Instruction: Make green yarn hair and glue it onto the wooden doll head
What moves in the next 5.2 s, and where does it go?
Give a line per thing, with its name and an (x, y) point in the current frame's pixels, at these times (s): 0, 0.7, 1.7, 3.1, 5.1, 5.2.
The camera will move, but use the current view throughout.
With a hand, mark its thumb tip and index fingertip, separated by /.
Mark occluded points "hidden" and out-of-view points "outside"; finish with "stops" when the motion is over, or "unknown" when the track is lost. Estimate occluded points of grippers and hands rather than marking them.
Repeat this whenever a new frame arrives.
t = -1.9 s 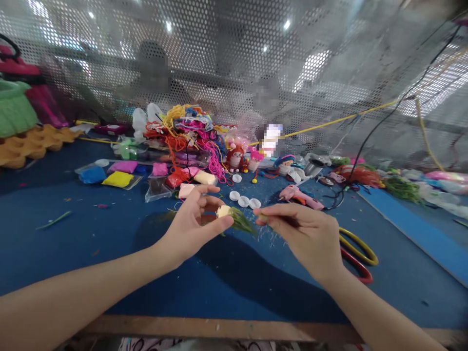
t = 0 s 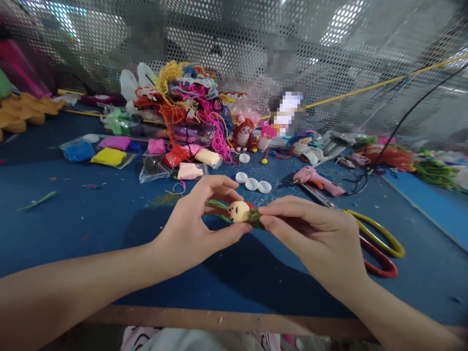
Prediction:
left hand: (248, 226)/(236, 189) (249, 227)/(238, 191) (250, 230)/(238, 190) (253, 225)/(238, 180) (249, 214)/(235, 177) (251, 216)/(235, 177)

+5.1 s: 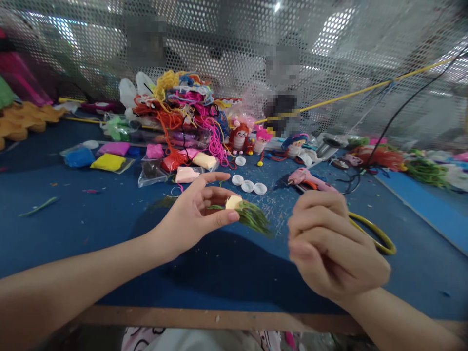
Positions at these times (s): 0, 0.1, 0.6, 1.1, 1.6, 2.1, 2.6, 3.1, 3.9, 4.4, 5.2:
wooden doll with green yarn hair: (238, 207) (239, 207) (238, 208) (238, 210) (238, 211) (238, 201) (227, 184) (220, 179) (223, 185) (251, 207) (245, 209)
left hand: (243, 213)/(229, 179) (244, 215)/(230, 180) (244, 215)/(229, 181) (243, 219)/(229, 182) (244, 224)/(231, 183) (240, 209)/(232, 185) (227, 179)/(220, 169) (224, 174)/(213, 162) (227, 184)/(221, 170) (258, 206)/(247, 182) (254, 206)/(240, 185)

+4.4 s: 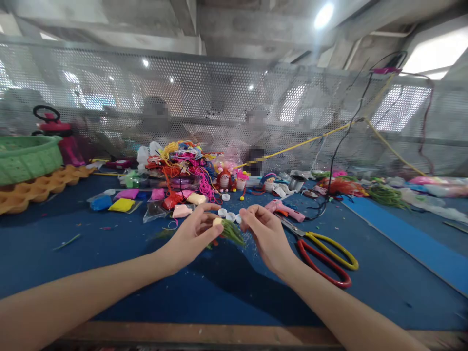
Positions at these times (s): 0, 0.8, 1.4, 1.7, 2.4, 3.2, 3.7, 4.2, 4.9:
left hand: (223, 223)/(219, 209) (221, 224)/(215, 212) (221, 228)/(215, 211) (222, 231)/(216, 212) (224, 236)/(215, 215) (225, 236)/(214, 214) (215, 219)/(214, 207) (211, 211)/(214, 209) (214, 218)/(225, 220)
right hand: (241, 209)/(249, 222) (232, 216)/(234, 219) (234, 215)/(231, 214) (232, 217)/(230, 221) (230, 223)/(227, 228) (227, 229)/(224, 233) (232, 223)/(227, 230) (232, 221)/(231, 231) (219, 245)/(222, 232)

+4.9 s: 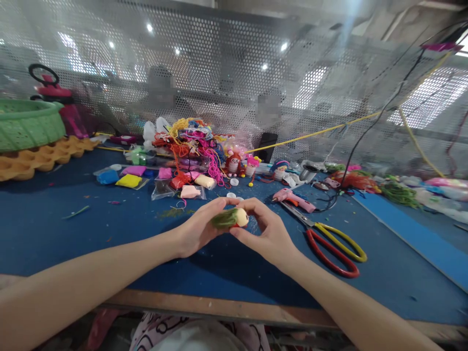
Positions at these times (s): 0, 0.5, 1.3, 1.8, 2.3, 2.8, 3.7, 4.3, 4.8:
wooden doll with green yarn hair: (238, 217) (240, 219) (246, 210) (243, 213) (248, 207) (247, 206) (254, 199) (245, 210) (247, 210)
left hand: (230, 201)/(240, 204) (236, 213)/(237, 202) (236, 210)/(235, 198) (232, 212)/(235, 210) (225, 207)/(239, 196) (231, 211)/(234, 204) (200, 193)/(200, 196) (233, 211)/(241, 201) (237, 216)/(238, 198)
right hand: (233, 228)/(236, 216) (234, 227)/(239, 216) (238, 218)/(245, 208) (239, 219)/(244, 212) (240, 214)/(246, 206) (238, 215)/(245, 201) (245, 205)/(255, 196) (236, 219)/(248, 208) (235, 223)/(247, 206)

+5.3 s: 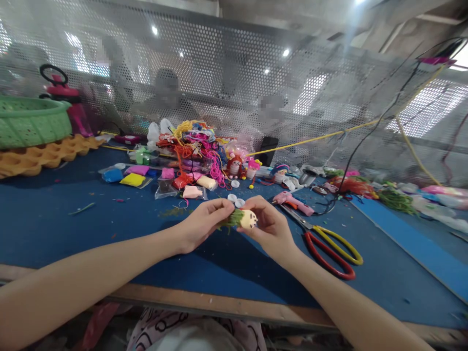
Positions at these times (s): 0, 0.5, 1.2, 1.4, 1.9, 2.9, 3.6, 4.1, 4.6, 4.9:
wooden doll with green yarn hair: (245, 218) (256, 202) (246, 205) (254, 202) (245, 206) (233, 203) (234, 208) (234, 220) (237, 235) (236, 232)
pink hot glue gun: (292, 202) (292, 202) (292, 202) (292, 202) (292, 202) (292, 202) (292, 202) (292, 202) (284, 193) (281, 190)
left hand: (237, 205)/(231, 216) (231, 201)/(231, 215) (223, 218)/(236, 215) (222, 204)/(212, 223) (238, 210)/(238, 227) (236, 208)/(234, 203) (241, 220)/(237, 203) (240, 227)/(235, 210) (245, 243)/(237, 225) (243, 241)/(234, 229)
right hand: (238, 229)/(243, 212) (257, 212)/(245, 205) (245, 215)/(240, 207) (257, 210)/(246, 206) (242, 215)/(240, 208) (246, 206)/(239, 200) (240, 214)/(235, 203) (281, 180)/(283, 186) unknown

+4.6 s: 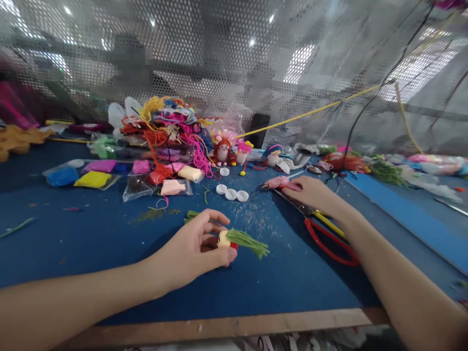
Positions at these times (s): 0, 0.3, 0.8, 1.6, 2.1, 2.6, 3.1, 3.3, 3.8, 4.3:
pink hot glue gun: (285, 180) (280, 175) (296, 174) (274, 205) (272, 204) (270, 203) (273, 201) (274, 202) stops
left hand: (239, 251)/(228, 225) (236, 248)/(225, 231) (234, 244)/(225, 229) (234, 241)/(221, 218) (236, 242)/(222, 219) (235, 241)/(222, 219) (231, 233)/(220, 218) (230, 229)/(220, 217) (233, 234)/(222, 218) (232, 233)/(221, 219)

